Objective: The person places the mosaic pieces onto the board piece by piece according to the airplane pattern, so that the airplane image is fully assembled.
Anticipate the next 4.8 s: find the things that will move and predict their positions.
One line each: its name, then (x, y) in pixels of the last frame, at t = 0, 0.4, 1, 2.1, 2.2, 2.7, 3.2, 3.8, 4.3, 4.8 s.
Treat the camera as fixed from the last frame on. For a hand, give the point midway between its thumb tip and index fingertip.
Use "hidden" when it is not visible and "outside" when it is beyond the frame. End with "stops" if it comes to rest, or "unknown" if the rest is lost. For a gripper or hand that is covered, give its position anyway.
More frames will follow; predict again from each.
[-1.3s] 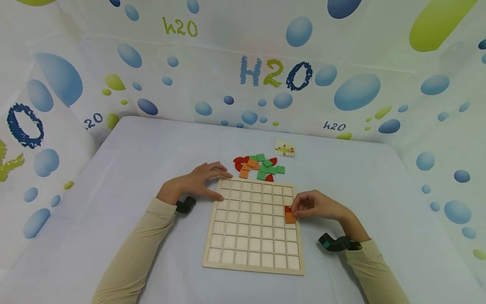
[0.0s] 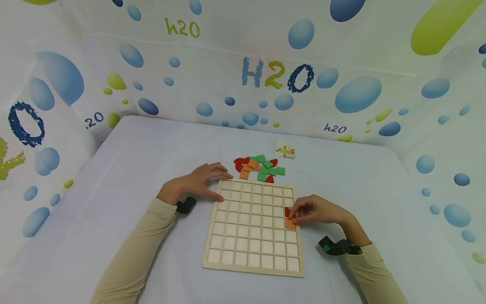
right hand: (287, 220) (286, 212) (283, 202) (266, 197) (265, 196) (261, 191) (258, 187) (257, 183) (252, 180) (250, 174)

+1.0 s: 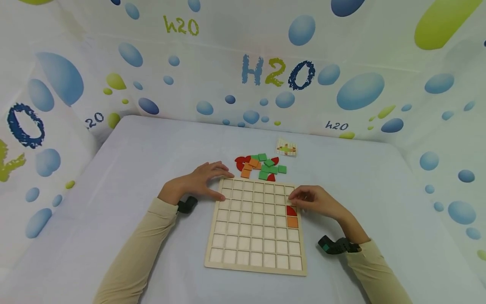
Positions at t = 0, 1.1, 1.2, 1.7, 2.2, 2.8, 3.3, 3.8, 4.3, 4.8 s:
right hand: (285, 201) (268, 195) (266, 195) (262, 190) (260, 186) (258, 182) (253, 179) (251, 173) (249, 169) (247, 170)

